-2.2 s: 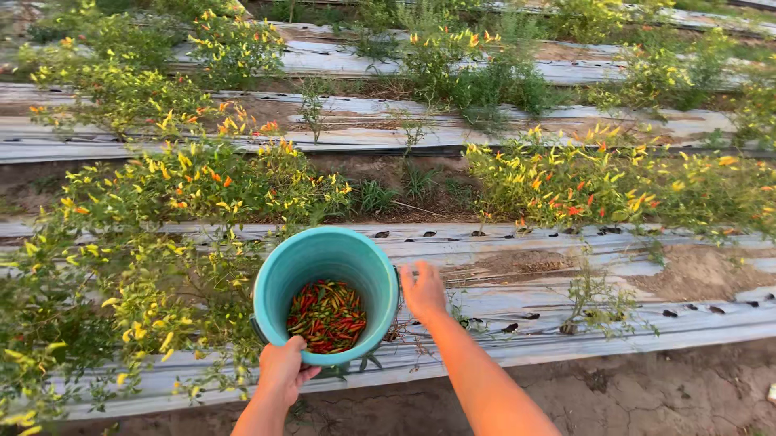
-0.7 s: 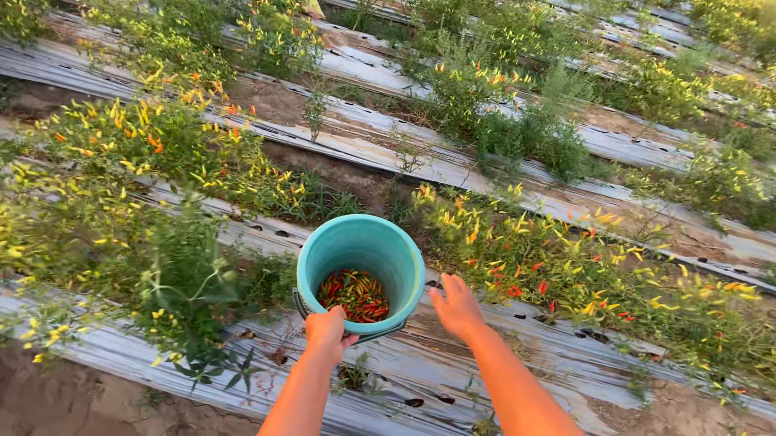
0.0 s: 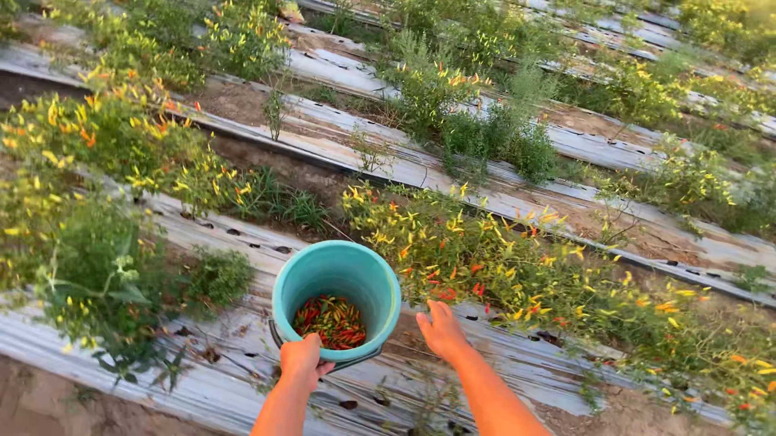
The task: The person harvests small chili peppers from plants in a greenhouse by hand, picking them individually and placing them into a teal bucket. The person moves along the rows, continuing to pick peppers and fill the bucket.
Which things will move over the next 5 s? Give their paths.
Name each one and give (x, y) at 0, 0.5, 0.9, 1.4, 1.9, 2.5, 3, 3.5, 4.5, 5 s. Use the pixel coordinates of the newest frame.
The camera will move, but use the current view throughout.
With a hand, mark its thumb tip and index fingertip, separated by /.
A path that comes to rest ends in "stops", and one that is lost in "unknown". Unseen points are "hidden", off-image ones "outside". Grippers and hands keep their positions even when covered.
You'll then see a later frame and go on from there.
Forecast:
teal plastic bucket: (336, 303) (323, 358) (323, 380) (434, 368) (520, 406) (500, 381) (474, 352) (461, 341) (485, 349) (485, 349)
left hand: (318, 338)/(319, 341) (315, 400)/(314, 402) (311, 425)/(309, 425) (402, 411)/(393, 402) outside/(462, 431) (460, 394)/(451, 388) (439, 358)/(432, 357) (430, 350)/(426, 350) (477, 339)/(480, 344) (476, 337)/(474, 343)
right hand: (419, 316)/(431, 301) (453, 335)/(458, 319) (444, 365)/(448, 347) (477, 363)/(487, 347) (542, 399)/(556, 387) (525, 375)/(531, 375) (495, 345)/(500, 346) (513, 303)/(495, 303) (478, 325)/(475, 332) (473, 324)/(470, 326)

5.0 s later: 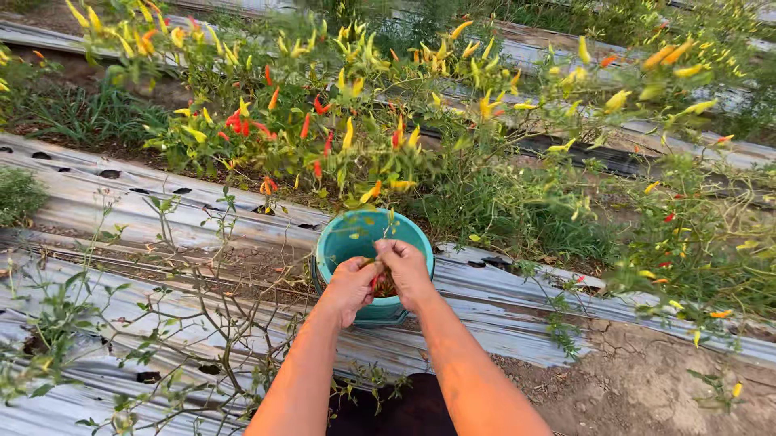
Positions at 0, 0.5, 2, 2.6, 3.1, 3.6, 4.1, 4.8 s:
left hand: (381, 262)/(379, 272) (374, 259)/(380, 252) (356, 267)/(355, 267) (367, 265)/(367, 276) (367, 254)/(374, 269) (365, 277)/(368, 277) (347, 253)/(336, 241) (344, 207)/(341, 201)
right hand: (382, 245)/(378, 250) (381, 265)/(378, 271) (366, 253)/(368, 256) (368, 259)/(364, 256) (366, 247)/(366, 250) (386, 236)/(385, 238) (396, 232)/(393, 233) (406, 224)/(405, 225)

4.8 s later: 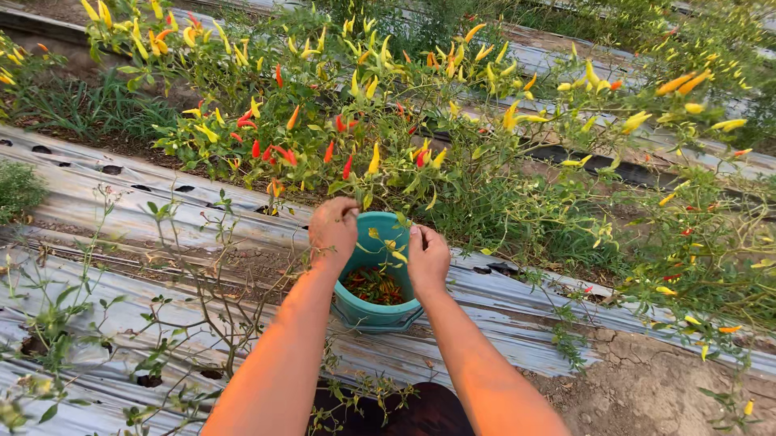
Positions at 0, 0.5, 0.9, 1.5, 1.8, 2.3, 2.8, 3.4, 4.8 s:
teal plastic bucket: (378, 270) (378, 270) (396, 269) (469, 284) (480, 306) (475, 298) (447, 282) stops
left hand: (353, 210)/(350, 204) (347, 254)/(336, 239) (369, 289)/(356, 271) (428, 303)/(403, 279) (414, 306)/(406, 275) (427, 308)/(429, 281) (449, 284)/(442, 277) (474, 278)/(462, 274) (425, 212)/(422, 219)
right hand: (415, 229)/(414, 230) (430, 258)/(431, 266) (430, 299)/(455, 279) (478, 297)/(477, 285) (454, 335)/(452, 326) (461, 298)/(459, 291) (453, 272)/(452, 261) (523, 282)/(529, 276) (462, 204)/(461, 199)

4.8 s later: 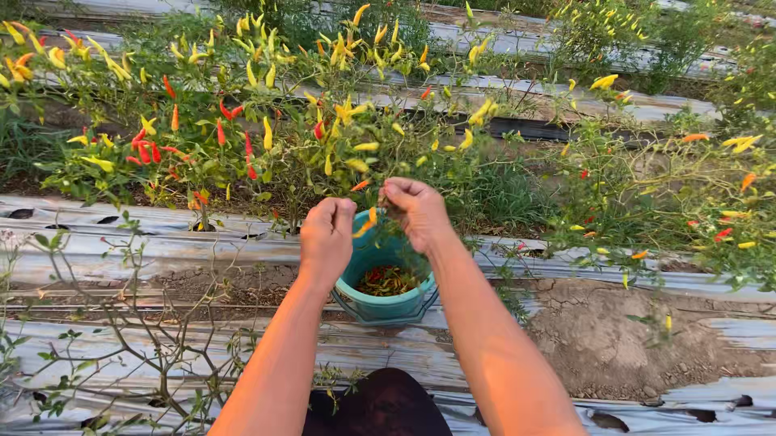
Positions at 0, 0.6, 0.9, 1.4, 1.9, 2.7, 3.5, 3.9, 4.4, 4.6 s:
left hand: (350, 201)/(351, 208) (348, 245)/(347, 242) (333, 242)/(344, 242) (353, 266)/(350, 265) (333, 268)/(340, 257) (338, 275)/(342, 277) (351, 255)/(353, 258) (346, 255)/(348, 254) (362, 234)/(351, 238) (361, 234)/(367, 241)
right hand: (390, 187)/(388, 183) (354, 229)/(359, 220) (352, 230)/(358, 222) (358, 244)/(366, 236) (354, 249)/(361, 243) (346, 241)/(353, 236) (357, 259)/(366, 257) (353, 264)/(359, 247) (360, 266)/(363, 254) (365, 265)/(366, 254)

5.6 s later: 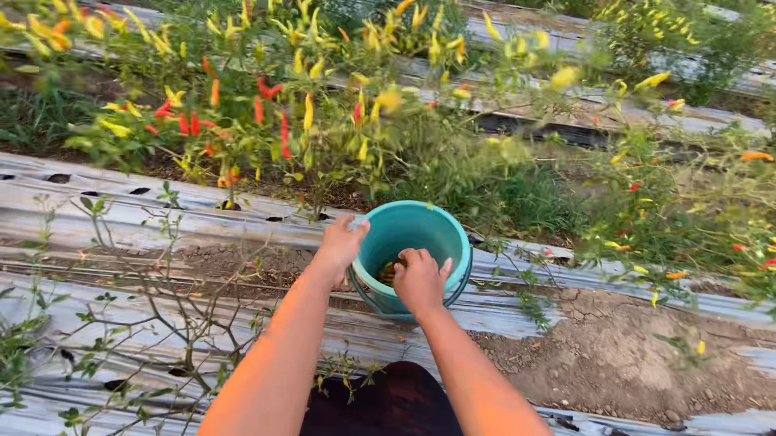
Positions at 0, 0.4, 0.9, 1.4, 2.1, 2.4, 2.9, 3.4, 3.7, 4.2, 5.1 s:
left hand: (364, 222)/(351, 217) (275, 193)/(272, 192) (276, 173)/(267, 159) (292, 209)/(290, 207) (299, 250)/(296, 255) (300, 252)/(292, 254) (293, 244)/(292, 248) (259, 227)/(265, 227) (287, 236)/(284, 253) (283, 268)/(292, 275) (287, 264)/(285, 267)
right hand: (399, 269)/(403, 257) (326, 203)/(316, 191) (332, 230)/(333, 227) (317, 251)/(311, 256) (331, 203)/(322, 223) (331, 223)/(325, 231) (309, 235)/(308, 238) (327, 230)/(327, 237) (322, 233)/(334, 246) (326, 226)/(340, 249) (297, 247)/(299, 249)

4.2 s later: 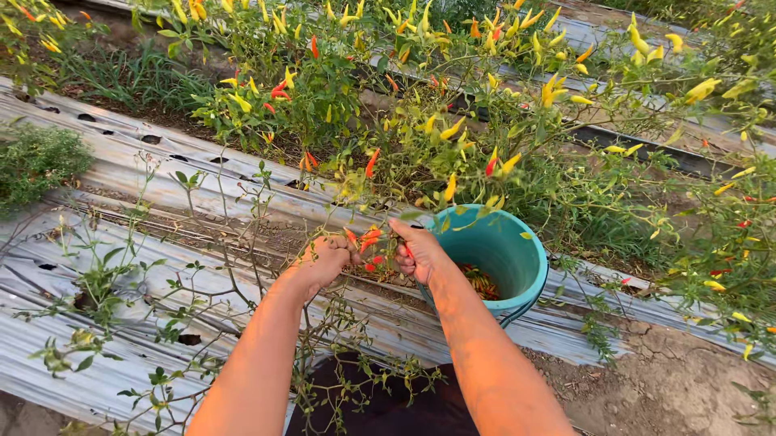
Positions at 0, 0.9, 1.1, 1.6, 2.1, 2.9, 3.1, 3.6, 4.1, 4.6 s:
left hand: (346, 254)/(355, 263) (353, 251)/(348, 254) (355, 252)/(354, 256) (345, 241)/(350, 246) (365, 256)/(363, 254) (437, 230)/(426, 225) (399, 219)/(398, 219) (299, 165)/(295, 168) (290, 196)/(287, 196) (354, 213)/(354, 208)
right hand: (392, 218)/(403, 243) (362, 236)/(362, 238) (352, 237)/(350, 246) (353, 227)/(349, 234) (362, 230)/(364, 244) (473, 231)/(484, 236) (442, 232)/(443, 234) (352, 177)/(342, 179) (354, 143)/(343, 140) (379, 205)/(375, 215)

